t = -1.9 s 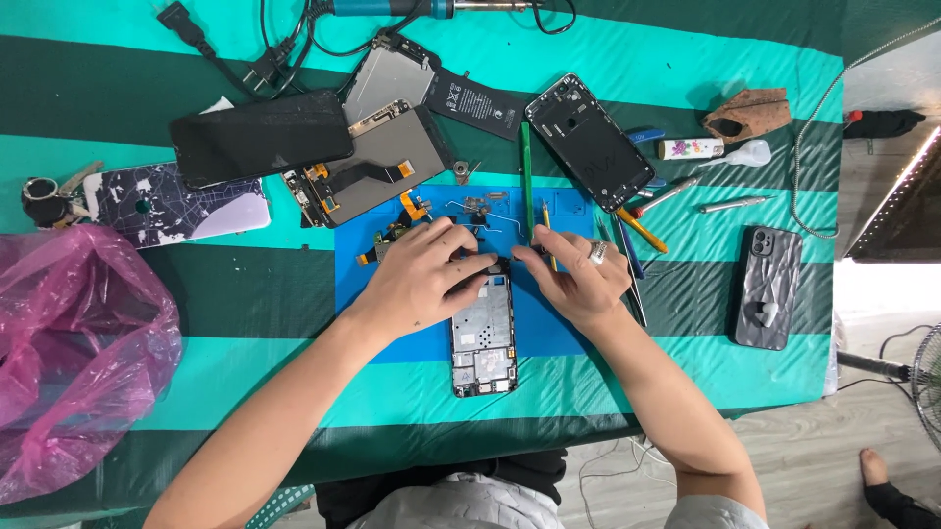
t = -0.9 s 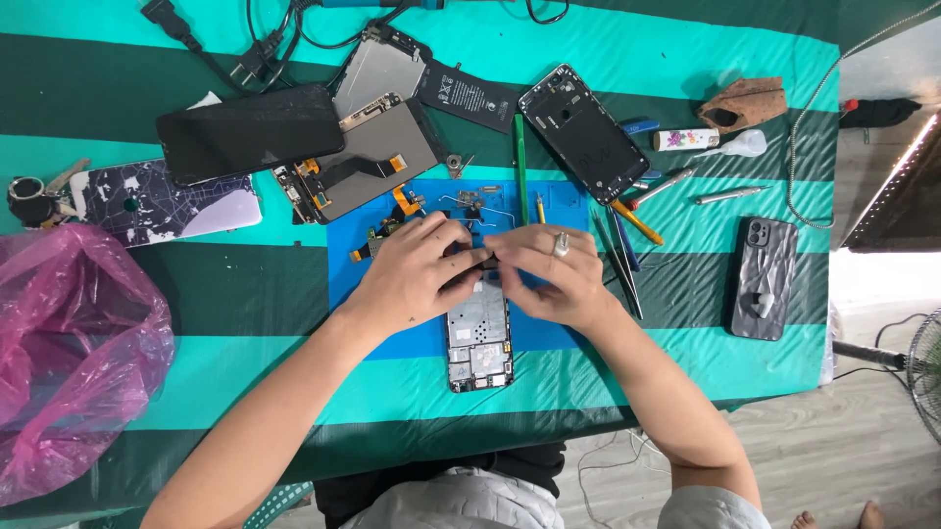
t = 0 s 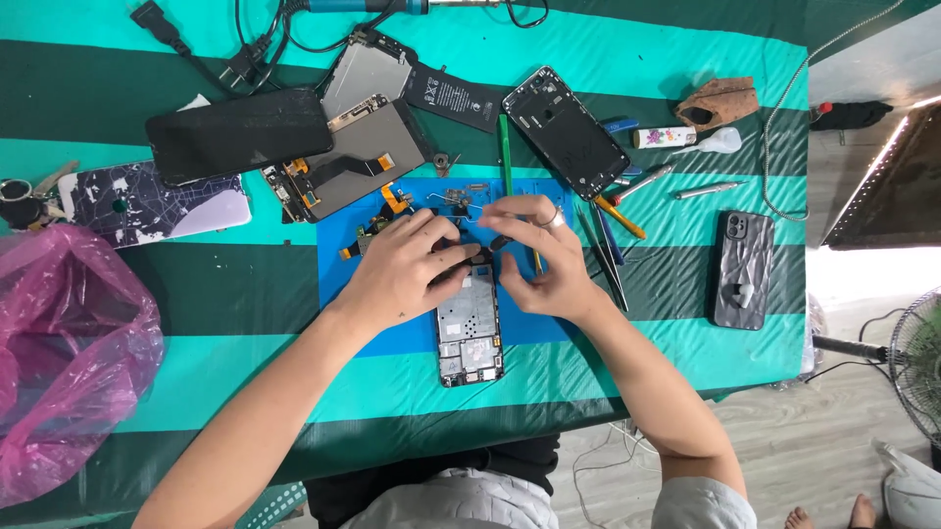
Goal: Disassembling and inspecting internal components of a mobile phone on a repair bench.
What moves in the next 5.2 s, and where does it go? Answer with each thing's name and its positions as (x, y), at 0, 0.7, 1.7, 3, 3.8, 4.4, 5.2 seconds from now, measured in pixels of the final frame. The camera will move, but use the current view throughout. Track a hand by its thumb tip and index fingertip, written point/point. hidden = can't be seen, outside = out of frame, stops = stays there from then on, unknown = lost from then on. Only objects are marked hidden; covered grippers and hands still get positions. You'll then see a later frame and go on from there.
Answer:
black precision screwdriver: (501, 242) (508, 241) (510, 240) (547, 217) (547, 217) (546, 220) (520, 224)
left hand: (468, 259)/(464, 258) (468, 261)/(466, 257) (468, 261)/(464, 260) (480, 255)/(471, 252) (480, 257)/(468, 256) (450, 271)/(454, 248) (436, 273)/(460, 229)
right hand: (498, 245)/(486, 219) (494, 241)/(499, 212) (493, 254)/(500, 213) (526, 215)/(539, 175) (526, 217)/(542, 173) (527, 218)/(548, 173) (504, 229)/(521, 189)

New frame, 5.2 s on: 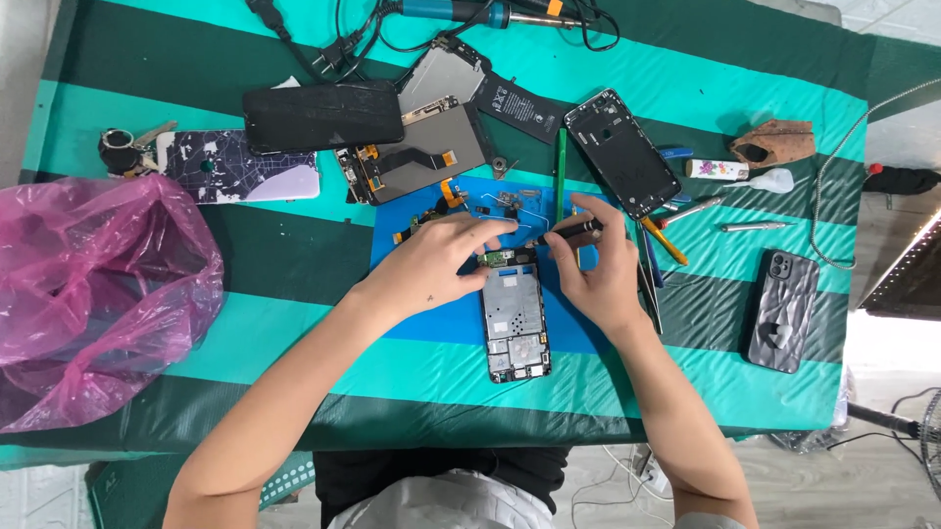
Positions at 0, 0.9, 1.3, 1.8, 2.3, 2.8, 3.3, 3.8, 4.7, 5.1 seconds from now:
phone midframe with silver inner plate: (515, 317) (512, 319) (511, 320) (511, 324) (506, 331) (498, 332) stops
black precision screwdriver: (570, 231) (575, 221) (575, 222) (569, 222) (569, 229) (566, 234) (571, 232) (593, 222) stops
left hand: (482, 268)/(512, 228) (488, 267)/(519, 237) (489, 269)/(520, 239) (505, 274)/(528, 240) (507, 280)/(536, 246) (485, 275)/(524, 229) (485, 268)/(524, 232) (487, 267)/(527, 267) (504, 271)/(533, 284) (492, 258)/(532, 271)
right hand: (553, 234)/(577, 197) (567, 223)/(584, 183) (565, 223)/(579, 181) (565, 223)/(578, 175) (564, 232)/(572, 181) (550, 241)/(581, 187) (557, 237)/(588, 181) (580, 226)/(621, 167) stops

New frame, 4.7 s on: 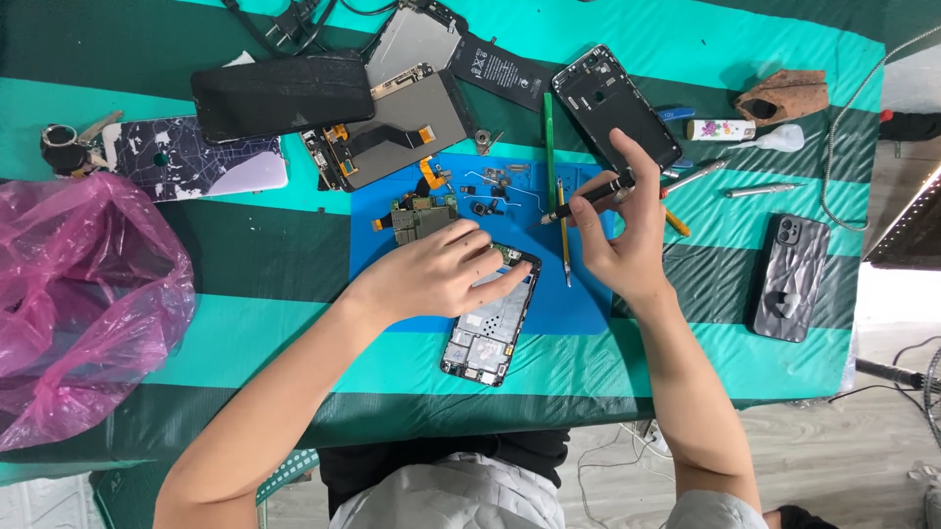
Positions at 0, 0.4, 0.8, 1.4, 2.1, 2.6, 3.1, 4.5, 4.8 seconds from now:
phone midframe with silver inner plate: (490, 317) (488, 319) (488, 319) (489, 321) (490, 324) (490, 326) (489, 326) (496, 325) (504, 297)
black precision screwdriver: (591, 197) (587, 199) (577, 205) (574, 204) (646, 205) (592, 226) stops
left hand: (493, 258)/(524, 271) (480, 244)/(522, 257) (472, 244)/(514, 235) (480, 250)/(519, 257) (490, 261)/(527, 262) (483, 253)/(528, 258) (481, 256)/(520, 246) (522, 337)/(509, 237) (479, 329)/(526, 242)
right hand: (577, 201)/(620, 135) (572, 203)/(616, 134) (559, 215)/(601, 143) (559, 209)/(579, 152) (631, 198)/(633, 144) (585, 229)/(588, 169) outside outside (655, 292)/(678, 278)

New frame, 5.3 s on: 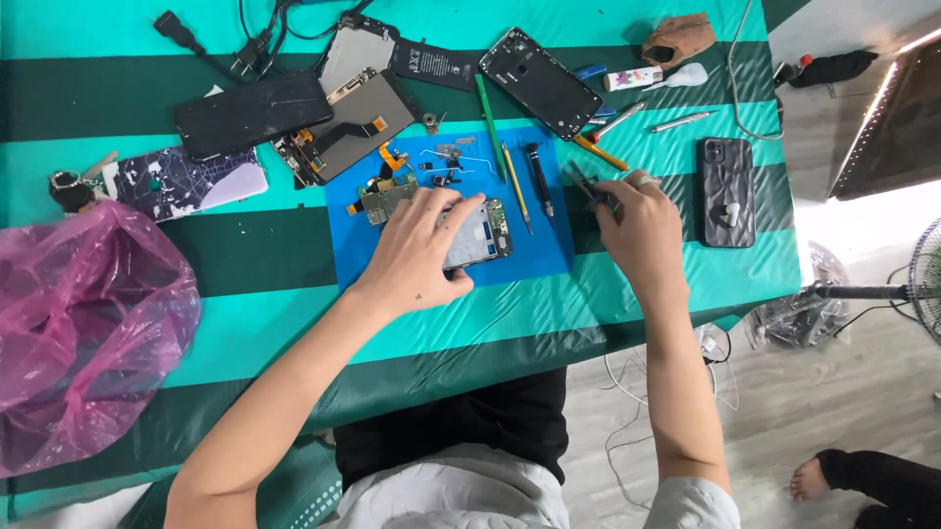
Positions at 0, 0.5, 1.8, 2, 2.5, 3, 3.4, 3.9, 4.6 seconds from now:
phone midframe with silver inner plate: (465, 238) (464, 236) (422, 221) (423, 219) (422, 218) (422, 218) (421, 215) (423, 208) (427, 219)
dark metal tweezers: (591, 188) (605, 166) (500, 190) (502, 189) (501, 190) (501, 190) (515, 183) (514, 216) (500, 201)
left hand: (451, 272)/(481, 198) (450, 271)/(477, 191) (455, 225)/(466, 195) (454, 223)/(466, 192) (455, 223)/(466, 191) (456, 224)/(466, 192) (454, 222)/(461, 183) (456, 219)/(449, 174) (462, 227)/(463, 184)
right hand: (598, 209)/(597, 184) (619, 183)/(601, 159) (493, 195)/(484, 180) (493, 191)/(482, 179) (493, 194)/(481, 182) (492, 196)/(480, 183) (501, 187)/(496, 171) (509, 232)/(506, 217) (500, 214)/(493, 200)

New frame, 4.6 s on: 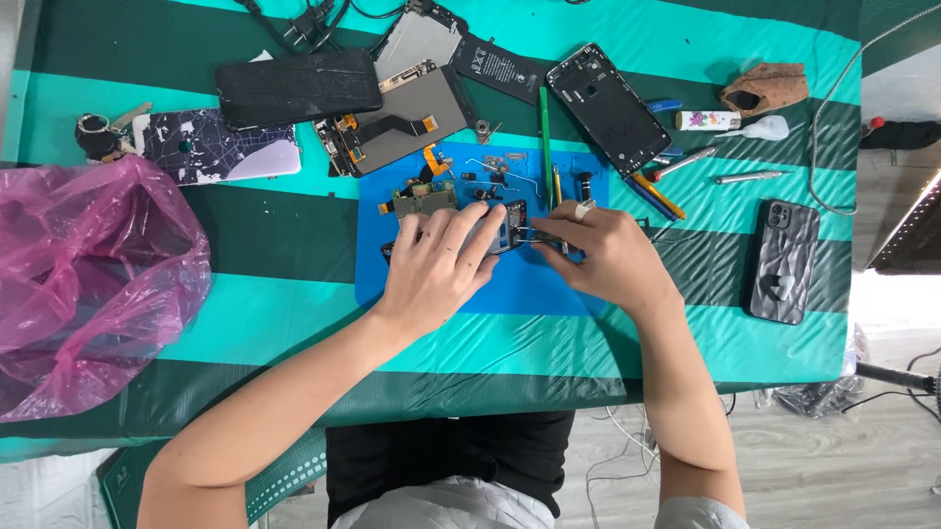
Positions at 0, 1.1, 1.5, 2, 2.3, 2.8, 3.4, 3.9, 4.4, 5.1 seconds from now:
dark metal tweezers: (541, 235) (545, 236) (551, 233) (552, 235) (553, 235) (582, 220) (572, 215) (576, 215) (582, 231) (582, 234)
small black speaker module: hidden hidden (520, 241) (523, 242) (524, 243) (551, 228) (542, 220) (538, 209) stops
left hand: (493, 250)/(505, 209) (495, 249)/(507, 207) (493, 249)/(509, 211) (493, 248)/(507, 210) (493, 248)/(507, 210) (494, 248)/(504, 204) (497, 253)/(503, 205) (497, 255)/(499, 200) (499, 255)/(488, 191) (486, 258)/(503, 224)
right hand: (536, 244)/(531, 228) (542, 248)/(540, 231) (550, 242)/(550, 226) (557, 236)/(549, 232) (555, 236)/(549, 236) (578, 220)/(570, 221) (571, 212)/(564, 213) (567, 218)/(571, 202) (542, 242)/(538, 233) (531, 246)/(524, 241)

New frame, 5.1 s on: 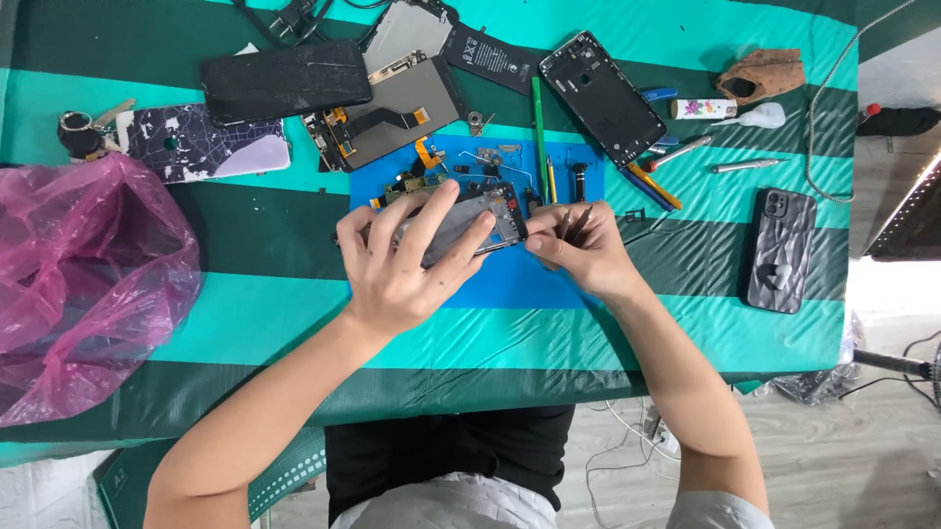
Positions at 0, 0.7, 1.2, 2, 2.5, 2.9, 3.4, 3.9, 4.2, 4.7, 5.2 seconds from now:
phone midframe with silver inner plate: (441, 231) (445, 248) (442, 240) (450, 232) (459, 245) (466, 255) (468, 261) (472, 266) (463, 253) (462, 281) (469, 286)
dark metal tweezers: (576, 226) (574, 235) (580, 232) (586, 228) (583, 212) (584, 213) (582, 214) (583, 216) (562, 226) (538, 247) (520, 255)
left hand: (479, 254)/(495, 218) (459, 252)/(501, 243) (467, 247)/(501, 229) (467, 242)/(494, 208) (473, 244)/(479, 231) (472, 252)/(483, 242) (475, 258)/(492, 254) (479, 258)/(498, 255) (474, 255)/(492, 223) (489, 303)/(463, 185) (522, 350)/(475, 205)
right hand: (526, 240)/(518, 235) (520, 238)/(518, 235) (525, 232)/(523, 230) (531, 233)/(527, 227) (539, 220)/(528, 208) (538, 221)/(530, 211) (539, 221)/(528, 212) (538, 222)/(528, 216) (530, 233)/(511, 208) (496, 264)/(493, 251) (482, 278)/(478, 264)

